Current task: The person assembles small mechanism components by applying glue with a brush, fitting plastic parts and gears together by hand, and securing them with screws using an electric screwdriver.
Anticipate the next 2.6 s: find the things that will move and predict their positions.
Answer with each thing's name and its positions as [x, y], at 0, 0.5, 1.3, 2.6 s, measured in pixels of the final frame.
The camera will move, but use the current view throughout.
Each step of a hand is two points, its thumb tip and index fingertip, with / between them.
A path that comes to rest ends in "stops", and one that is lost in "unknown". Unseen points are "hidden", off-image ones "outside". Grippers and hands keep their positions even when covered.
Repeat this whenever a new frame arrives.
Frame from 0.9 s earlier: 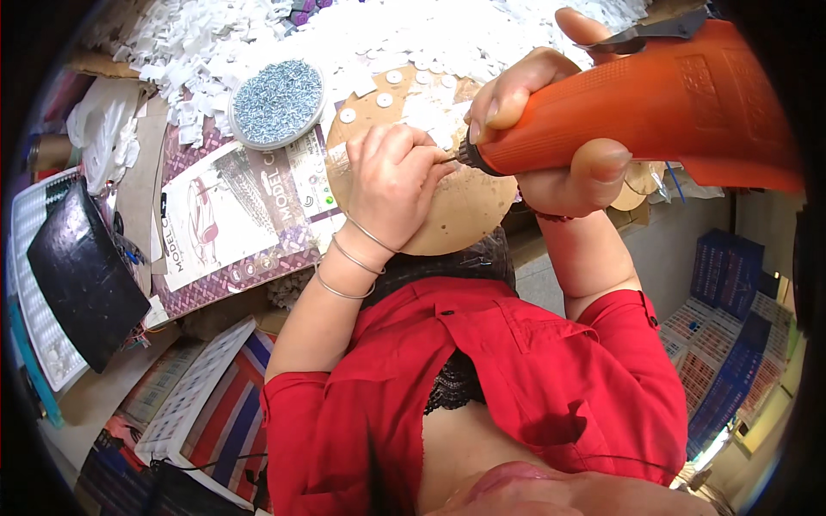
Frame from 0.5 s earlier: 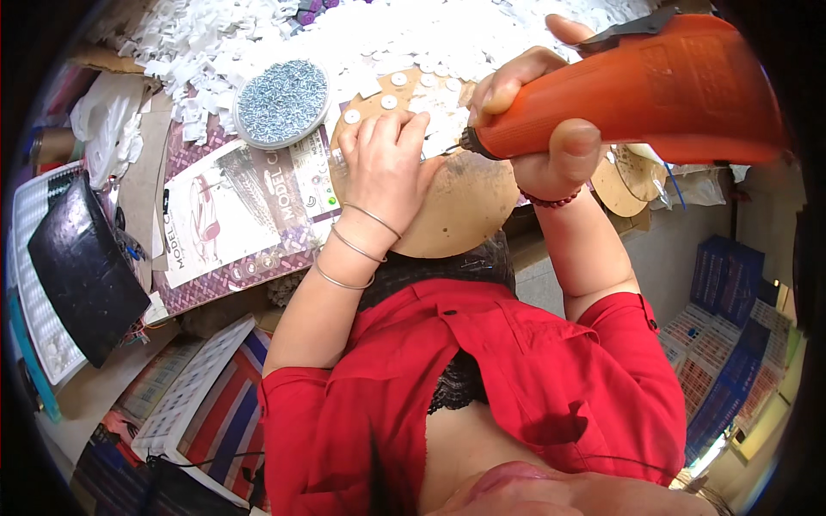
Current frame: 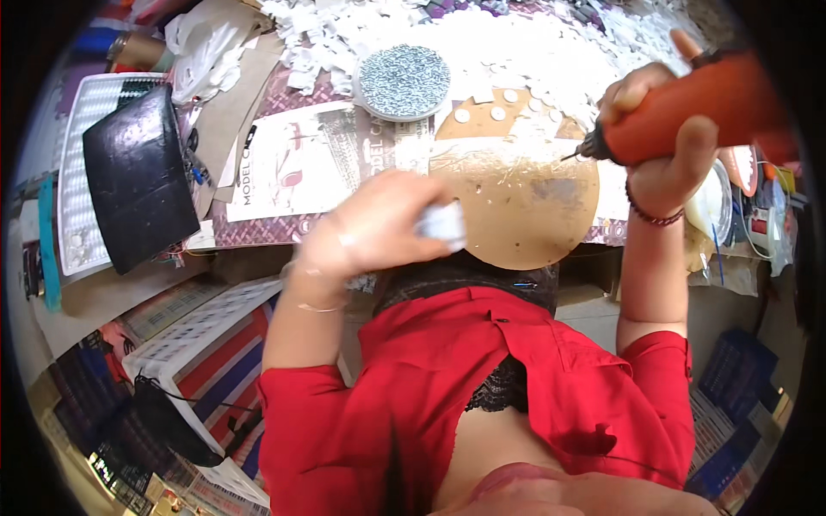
orange electric screwdriver: [688, 112] [656, 22] hidden hidden
small white plastic housing: hidden hidden [496, 157] [527, 157]
row of white plastic housings: hidden hidden [514, 192] [535, 195]
left hand: [443, 240]/[442, 203] [294, 95]/[286, 88] [490, 186]/[499, 170] [515, 168]/[522, 147]
right hand: [704, 128]/[641, 42] [690, 92]/[696, 68] [553, 185]/[561, 181] [545, 172]/[541, 161]

